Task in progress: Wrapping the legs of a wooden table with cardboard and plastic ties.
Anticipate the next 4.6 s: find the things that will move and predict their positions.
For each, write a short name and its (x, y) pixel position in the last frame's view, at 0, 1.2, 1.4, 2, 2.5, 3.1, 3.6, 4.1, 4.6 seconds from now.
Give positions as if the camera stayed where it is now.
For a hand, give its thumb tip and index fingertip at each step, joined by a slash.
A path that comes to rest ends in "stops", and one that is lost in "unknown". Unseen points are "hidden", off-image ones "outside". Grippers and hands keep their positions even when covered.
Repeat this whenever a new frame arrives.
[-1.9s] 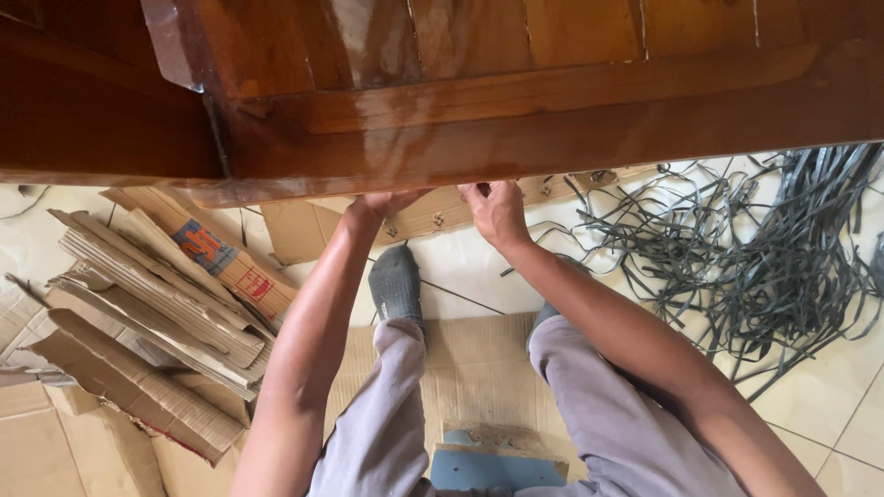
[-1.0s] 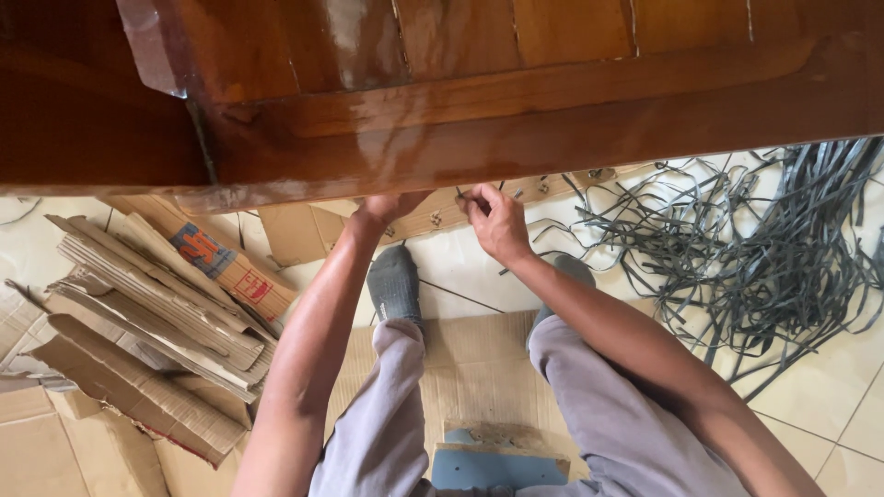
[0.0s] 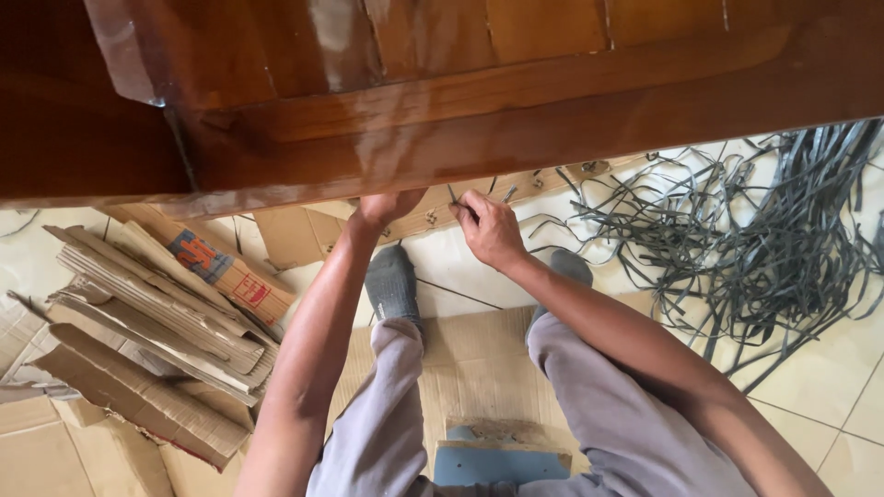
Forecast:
black plastic tie: hidden hidden (625, 192) (537, 220) (566, 208) (597, 187) (504, 247) (511, 235) (518, 256)
left hand: (431, 175)/(426, 162) (536, 262)/(545, 253) (535, 257)/(543, 250) (533, 240)/(532, 217) (498, 247)/(496, 237) (492, 235)/(477, 205) (500, 233)/(506, 243) (498, 235)/(506, 247) (508, 277)/(511, 280)
right hand: (454, 207)/(463, 210) (643, 190)/(647, 186) (627, 194)/(631, 191) (546, 222)/(541, 224) (574, 204)/(570, 203) (605, 186)/(605, 186) (498, 278)/(497, 274) (536, 225)/(524, 230) (532, 213)/(522, 222)

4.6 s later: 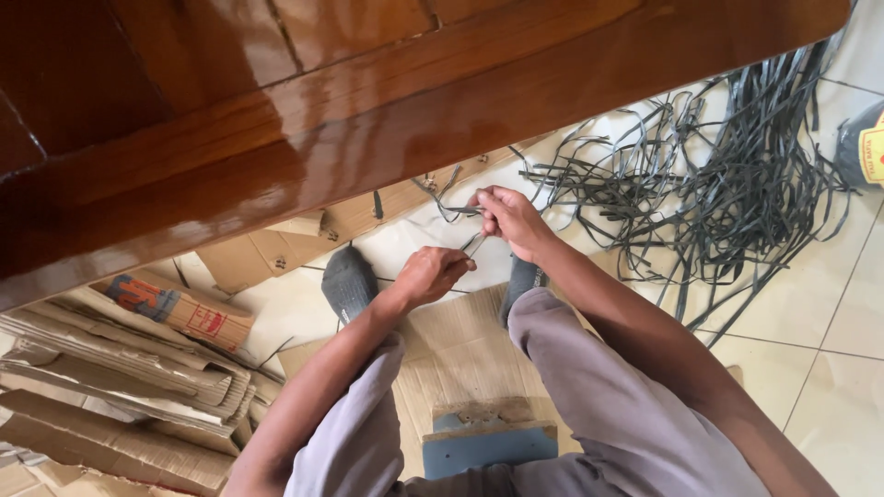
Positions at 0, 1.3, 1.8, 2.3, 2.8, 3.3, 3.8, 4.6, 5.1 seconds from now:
black plastic tie: (474, 242) (381, 234) (373, 196) (376, 185) (350, 167) (384, 180) (367, 195) (352, 190) (353, 192)
left hand: (466, 265)/(471, 267) (331, 195)/(328, 188) (346, 165)/(345, 152) (354, 170)/(350, 165) (322, 169)/(316, 161) (340, 169)/(333, 159) (343, 168)/(339, 160) (330, 163)/(327, 161) (335, 167)/(326, 159)
right hand: (481, 195)/(473, 206) (374, 240)/(375, 245) (361, 175)/(355, 178) (357, 187)/(352, 190) (355, 149)/(364, 165) (355, 130)/(353, 122) (364, 193)/(361, 186) (349, 200)/(348, 195) (349, 199)/(350, 189)

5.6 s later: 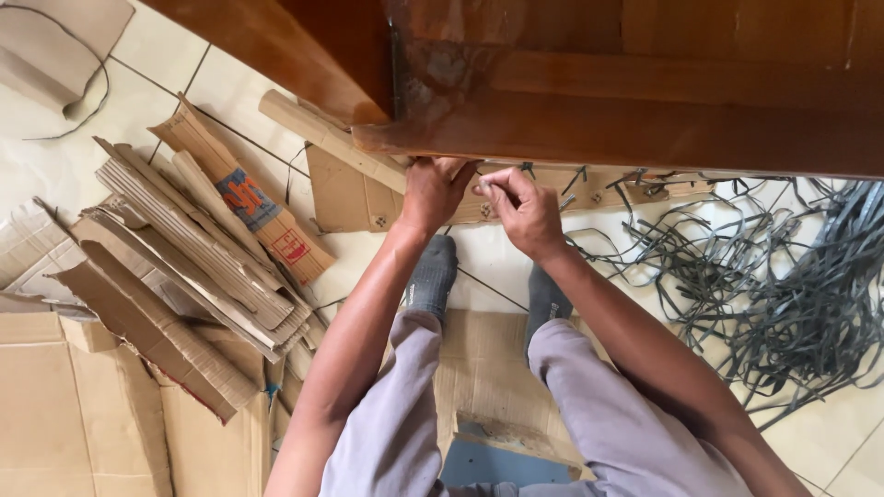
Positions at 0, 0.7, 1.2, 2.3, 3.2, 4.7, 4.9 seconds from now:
left hand: (476, 164)/(476, 152) (469, 164)/(466, 145) (466, 162)/(464, 145) (452, 155)/(452, 158) (456, 151)/(456, 156) (467, 163)/(463, 149) (469, 164)/(463, 147)
right hand: (487, 191)/(484, 181) (489, 157)/(491, 149) (480, 167)/(482, 164) (477, 183)/(476, 184) (483, 187)/(476, 184) (477, 153)/(482, 146) (482, 154)/(489, 147)

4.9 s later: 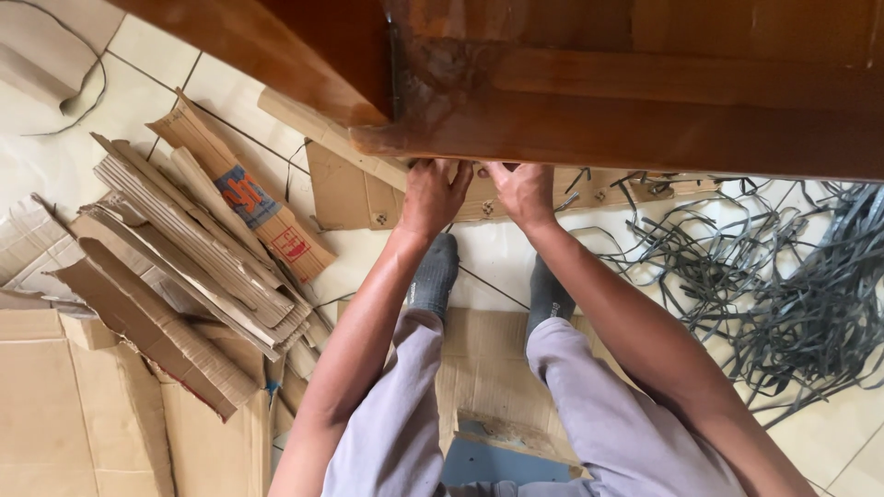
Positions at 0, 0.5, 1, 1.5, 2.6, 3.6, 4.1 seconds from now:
folded cardboard strip with black print: (334, 139) (334, 139) (334, 139) (334, 139) (334, 139) (334, 139) (366, 137)
left hand: (468, 161)/(462, 144) (467, 159)/(463, 143) (462, 158)/(462, 142) (463, 160)/(463, 150) (463, 157)/(459, 156) (465, 189)/(461, 151) (421, 213)/(436, 176)
right hand: (481, 152)/(488, 144) (481, 158)/(481, 152) (479, 159)/(474, 163) (476, 155)/(472, 158) (480, 196)/(479, 199) (582, 239)/(592, 214) (610, 260)/(627, 235)

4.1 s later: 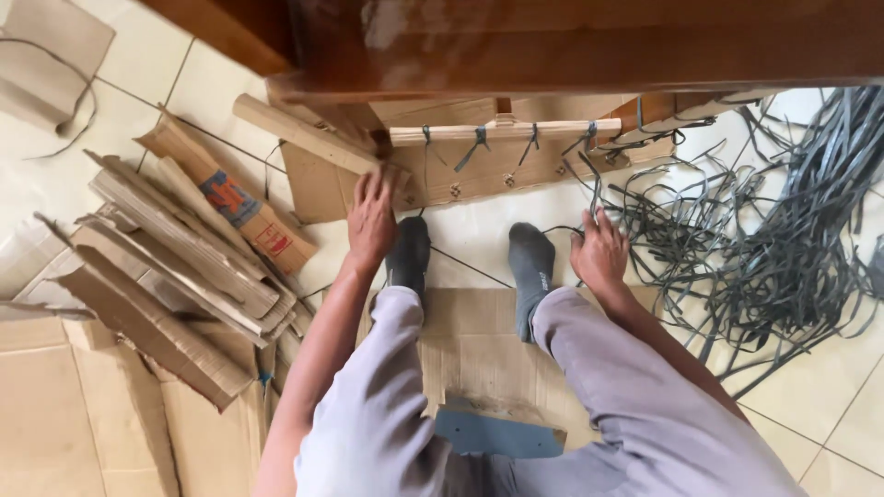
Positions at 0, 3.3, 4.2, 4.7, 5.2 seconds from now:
varnished wooden table: (525, 48) (533, 123) (483, 127) stops
folded cardboard strip with black print: (315, 138) outside (351, 293) (256, 288) (256, 288)
plain folded cardboard strip: (186, 232) (186, 232) (186, 232) (218, 252) (256, 270)
left hand: (382, 207)/(391, 170) (540, 298)/(480, 222) (346, 350)/(338, 338) (276, 355)/(251, 350) (294, 426)/(265, 408)

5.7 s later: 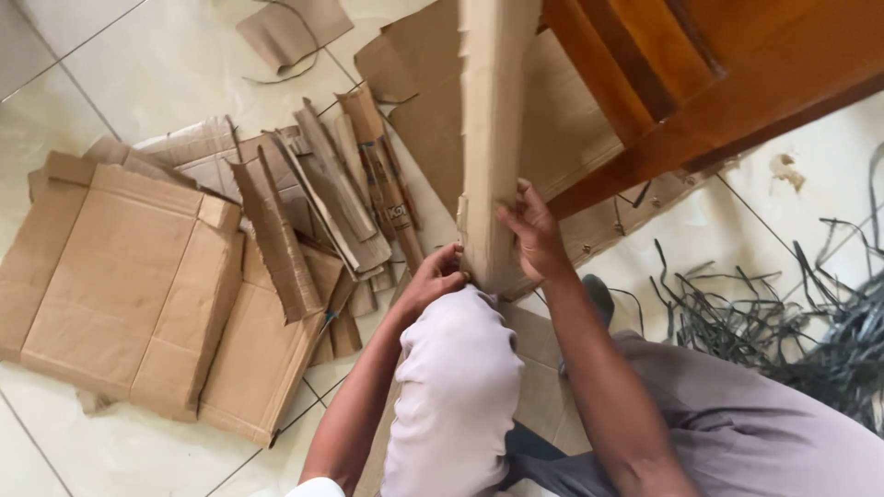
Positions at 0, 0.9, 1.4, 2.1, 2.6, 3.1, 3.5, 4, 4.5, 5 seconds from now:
plain folded cardboard strip: (493, 131) (588, 211) (600, 185) (582, 181) (593, 172) (576, 176) (589, 183) (626, 202) (619, 223) (707, 269)
left hand: (464, 277)/(469, 249) (588, 190)/(593, 172) (599, 183)/(596, 150) (573, 203)/(578, 156) (612, 201)/(595, 145) (627, 191)/(601, 152) (654, 190)/(623, 153) (694, 219)/(654, 169) (663, 257)/(634, 211) (658, 267)/(643, 222)
right hand: (501, 206)/(498, 187) (594, 234)/(602, 225) (613, 200)/(644, 178) (594, 192)/(618, 179) (595, 202)/(615, 186) (580, 207)/(594, 194) (597, 224)/(605, 212) (633, 244)/(658, 217) (645, 303)/(653, 304) (659, 294)/(689, 272)

